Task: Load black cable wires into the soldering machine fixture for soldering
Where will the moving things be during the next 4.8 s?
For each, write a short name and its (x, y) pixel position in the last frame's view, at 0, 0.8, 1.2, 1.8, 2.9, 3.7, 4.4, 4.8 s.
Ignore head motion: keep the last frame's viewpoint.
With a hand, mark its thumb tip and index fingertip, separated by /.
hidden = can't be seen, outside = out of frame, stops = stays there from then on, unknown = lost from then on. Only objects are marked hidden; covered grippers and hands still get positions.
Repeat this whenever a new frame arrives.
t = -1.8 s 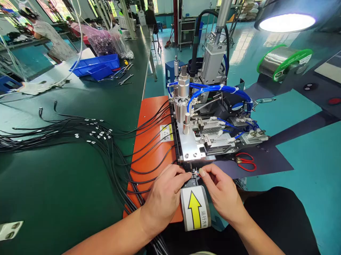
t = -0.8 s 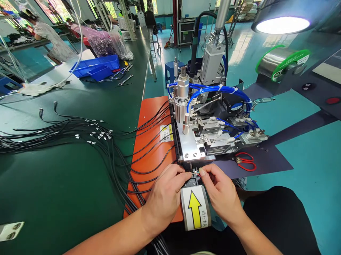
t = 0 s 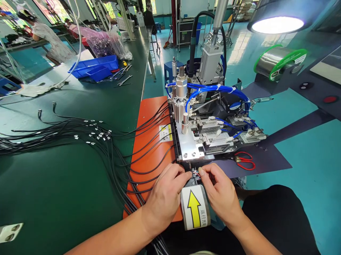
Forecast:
right hand: (202, 171)/(200, 177) (202, 171)/(199, 176) (202, 171)/(199, 175) (202, 172)/(200, 176) (201, 171)/(199, 176) (200, 174)/(200, 181) (202, 172)/(196, 169) (202, 171)/(200, 177)

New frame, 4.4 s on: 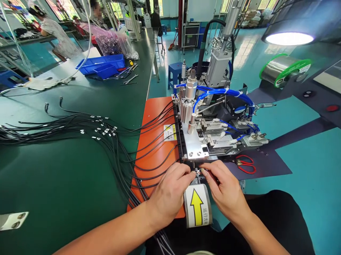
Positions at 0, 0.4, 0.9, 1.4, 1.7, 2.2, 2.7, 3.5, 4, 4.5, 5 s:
black cable with colored wire ends: hidden hidden hidden hidden hidden (189, 200) (196, 198) (196, 185) (197, 183) (199, 186) (201, 188)
left hand: (191, 181)/(198, 178) (191, 181)/(197, 177) (185, 179)/(190, 179) (189, 192)/(196, 189) (195, 198)/(200, 199) (184, 195)/(185, 202) (201, 197)/(205, 198) (198, 189)/(198, 194) (197, 187)/(196, 194) (198, 190)/(199, 194) (193, 193)/(202, 199)
right hand: (205, 171)/(199, 168) (205, 171)/(203, 176) (208, 170)/(205, 176) unknown

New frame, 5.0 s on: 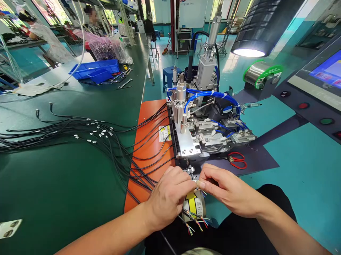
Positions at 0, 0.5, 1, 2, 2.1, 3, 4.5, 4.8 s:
black cable with colored wire ends: (194, 183) (195, 184) (195, 181) (192, 181) (191, 180) (192, 180) (191, 177) (191, 177)
left hand: (187, 188)/(196, 193) (190, 185)/(196, 190) (193, 186)/(197, 188) (193, 187)/(187, 198) (192, 184)/(186, 196) (190, 182)/(187, 192) (189, 179)/(189, 189) (189, 179)/(189, 190)
right hand: (200, 180)/(206, 191) (201, 175)/(204, 189) (202, 177)/(202, 188) (197, 176)/(199, 187) (197, 175)/(197, 185) (196, 181)/(194, 178) (200, 178)/(200, 173) (197, 180)/(197, 176)

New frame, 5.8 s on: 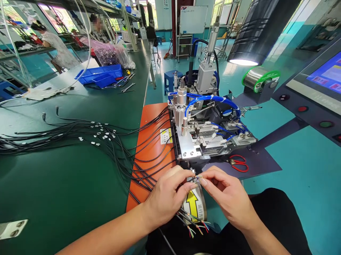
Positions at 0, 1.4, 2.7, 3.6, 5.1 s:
right hand: (201, 180)/(197, 180) (198, 183)/(196, 180) (197, 176)/(195, 179) (198, 177)/(196, 181) (201, 173)/(200, 178)

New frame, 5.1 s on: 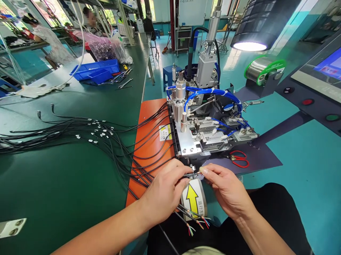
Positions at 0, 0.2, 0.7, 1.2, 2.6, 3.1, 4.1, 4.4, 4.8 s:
black cable with colored wire ends: (189, 175) (188, 174) (188, 169) stops
left hand: (188, 179)/(195, 175) (186, 177)/(192, 176) (180, 175)/(192, 171) (179, 173)/(191, 169) (183, 177)/(195, 168) (183, 178)/(195, 168) (185, 178)/(195, 169) stops
right hand: (201, 170)/(200, 175) (201, 168)/(200, 172) (198, 165)/(196, 169) (198, 164)/(195, 169) (197, 164)/(196, 170) (197, 164)/(196, 170) (200, 168)/(198, 176) (197, 168)/(197, 176) (199, 166)/(197, 173)

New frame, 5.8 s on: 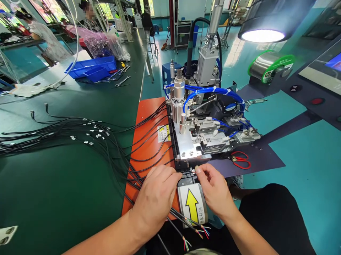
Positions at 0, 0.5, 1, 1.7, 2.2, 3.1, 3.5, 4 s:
black cable with colored wire ends: (184, 175) (184, 175) (153, 173) stops
black cable with colored wire ends: hidden hidden (173, 230) (172, 215) (192, 189) (191, 182) stops
left hand: (178, 181)/(183, 179) (170, 192)/(183, 179) (170, 188)/(177, 190) (155, 200)/(159, 211) (189, 191)/(194, 193) (187, 185)/(184, 194) stops
right hand: (197, 168)/(196, 177) (203, 171)/(201, 179) (208, 208)/(209, 215) (202, 221)/(204, 234) (208, 215)/(206, 222) (207, 193)/(200, 179) (204, 194)/(197, 178) (203, 196)/(196, 177)

